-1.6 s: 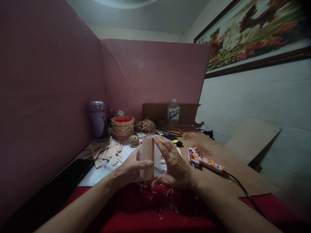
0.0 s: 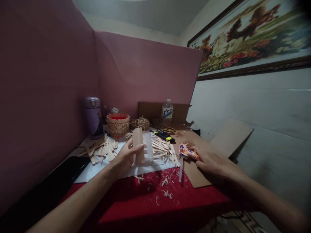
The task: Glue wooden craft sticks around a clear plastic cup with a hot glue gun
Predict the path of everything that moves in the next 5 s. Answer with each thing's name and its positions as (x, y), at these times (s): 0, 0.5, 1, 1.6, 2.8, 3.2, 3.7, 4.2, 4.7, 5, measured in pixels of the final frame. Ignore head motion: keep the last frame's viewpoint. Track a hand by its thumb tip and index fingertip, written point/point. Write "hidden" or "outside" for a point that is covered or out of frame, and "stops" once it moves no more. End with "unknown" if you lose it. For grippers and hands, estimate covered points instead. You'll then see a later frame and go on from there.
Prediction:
clear plastic cup partly covered with craft sticks: (142, 146) (145, 149) (144, 151) (144, 148) (145, 148) (146, 149) (146, 150) stops
floral hot glue gun: (191, 153) (200, 147) (179, 163) (171, 164) (172, 163) (172, 162) (173, 161) (173, 159) stops
left hand: (145, 146)/(143, 140) (147, 150)/(147, 141) (148, 151)/(148, 142) (146, 145)/(147, 143) (146, 145)/(146, 144) (148, 146)/(148, 144) (148, 147)/(148, 145) (148, 148)/(150, 144) stops
right hand: (199, 161)/(189, 153) (197, 156)/(202, 161) (174, 174)/(168, 171) (164, 175)/(158, 172) (165, 175)/(163, 179) (164, 175)/(166, 182) (165, 171)/(165, 178) (166, 169)/(162, 171) (167, 168)/(163, 167) (167, 166)/(161, 164)

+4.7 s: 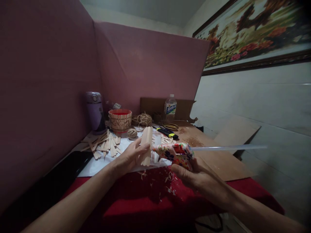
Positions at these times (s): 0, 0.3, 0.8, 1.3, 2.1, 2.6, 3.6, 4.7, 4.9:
clear plastic cup partly covered with craft sticks: (149, 147) (149, 147) (150, 148) (150, 149) (151, 150) (151, 151) (153, 153) stops
floral hot glue gun: (178, 154) (178, 154) (179, 153) (179, 152) (180, 150) (181, 150) (182, 147) stops
left hand: (151, 144)/(153, 140) (152, 144)/(154, 139) (151, 145)/(154, 139) (152, 146)/(154, 139) (152, 148)/(154, 142) (154, 149)/(156, 143) (155, 151)/(157, 143) stops
right hand: (170, 164)/(166, 163) (171, 162)/(164, 161) (170, 162)/(170, 166) (171, 162)/(174, 169) (173, 159)/(183, 172) (174, 158)/(185, 173) (175, 155)/(185, 169) (177, 154)/(188, 168) (177, 154)/(186, 166)

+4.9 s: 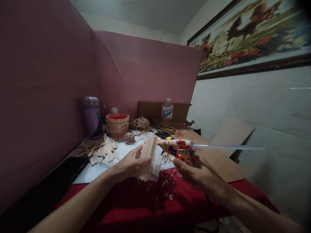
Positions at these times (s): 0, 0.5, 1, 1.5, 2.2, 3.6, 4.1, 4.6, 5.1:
clear plastic cup partly covered with craft sticks: (151, 159) (151, 159) (151, 160) (150, 160) (150, 160) (141, 145) (140, 145) (140, 145) (142, 148)
floral hot glue gun: (180, 150) (181, 149) (181, 149) (181, 148) (182, 143) hidden hidden (197, 159) (197, 159)
wooden craft stick: hidden hidden hidden hidden hidden hidden hidden (163, 133) (156, 140)
left hand: (151, 158)/(154, 146) (151, 158)/(154, 146) (151, 158)/(155, 146) (152, 158)/(155, 146) (150, 159)/(153, 147) (142, 143)/(142, 140) (141, 143)/(142, 139) (142, 144)/(142, 139) (144, 146)/(147, 140)
right hand: (172, 158)/(182, 170) (174, 157)/(184, 173) (174, 156)/(185, 173) (173, 156)/(186, 172) (177, 148)/(182, 161) (172, 146)/(168, 148) (153, 136)/(153, 132) (161, 138)/(160, 133) (156, 132)/(156, 122)

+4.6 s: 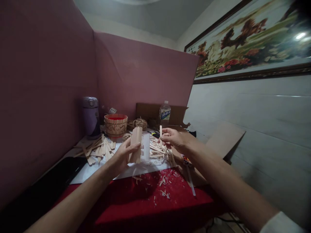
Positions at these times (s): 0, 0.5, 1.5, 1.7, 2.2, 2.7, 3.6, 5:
clear plastic cup partly covered with craft sticks: (139, 146) (141, 148) (144, 151) (145, 151) (146, 153) (145, 153) (148, 153) (144, 148)
wooden craft stick: (161, 134) (155, 141) (150, 151) (150, 151) (150, 152) (149, 152) (152, 153) (145, 147)
left hand: (141, 144)/(141, 140) (144, 146)/(146, 141) (146, 147)/(149, 142) (147, 147)/(149, 141) (151, 153)/(148, 141) (151, 153)/(147, 142) (153, 155)/(150, 141) (149, 147)/(147, 141)
right hand: (159, 139)/(158, 134) (155, 133)/(155, 124) (151, 137)/(152, 133) (151, 137)/(153, 133) (151, 138)/(152, 134) (152, 136)/(151, 135) (152, 135)/(150, 139) (154, 135)/(152, 133)

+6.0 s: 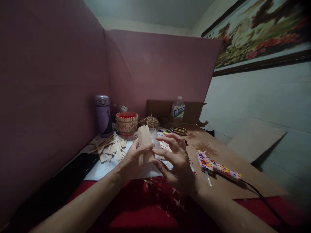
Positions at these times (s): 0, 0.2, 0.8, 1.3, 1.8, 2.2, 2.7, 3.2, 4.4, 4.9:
clear plastic cup partly covered with craft sticks: (148, 144) (148, 145) (151, 145) (148, 145) (149, 145) (149, 145) (144, 140) (139, 140) (150, 148) (150, 150)
wooden craft stick: (150, 143) (150, 143) (152, 144) (150, 144) (150, 144) (151, 144) (147, 138) (143, 138) (153, 151) (153, 153)
left hand: (154, 143)/(153, 136) (155, 145)/(153, 137) (157, 146)/(156, 136) (155, 144)/(153, 138) (156, 145)/(152, 139) (156, 146)/(153, 138) (152, 142)/(149, 135) (148, 143)/(138, 132) (156, 157)/(151, 143) (156, 158)/(151, 144)
right hand: (156, 160)/(152, 153) (158, 159)/(153, 153) (163, 152)/(160, 140) (154, 160)/(153, 151) (154, 160)/(154, 154) (155, 159)/(154, 154) (155, 159)/(153, 149) (160, 147)/(157, 147) (163, 144)/(155, 135) (165, 151)/(152, 139)

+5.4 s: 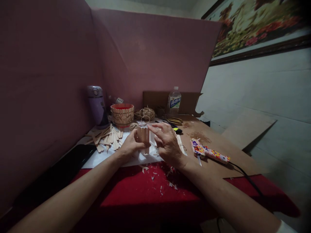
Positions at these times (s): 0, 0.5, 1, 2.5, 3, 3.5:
clear plastic cup partly covered with craft sticks: (145, 138) (139, 133) (140, 134) (147, 139) (149, 144) (150, 147)
wooden craft stick: (148, 140) (141, 132) (142, 132) (150, 139) (152, 145) (153, 147)
left hand: (151, 145)/(145, 133) (145, 132)/(144, 133) (146, 133)/(146, 133) (154, 142)/(149, 135) (155, 147)/(154, 138) (155, 151)/(155, 140)
right hand: (157, 138)/(147, 126) (149, 145)/(147, 139) (151, 145)/(150, 145) (154, 135)/(153, 124) (152, 137)/(152, 125) (152, 142)/(150, 128)

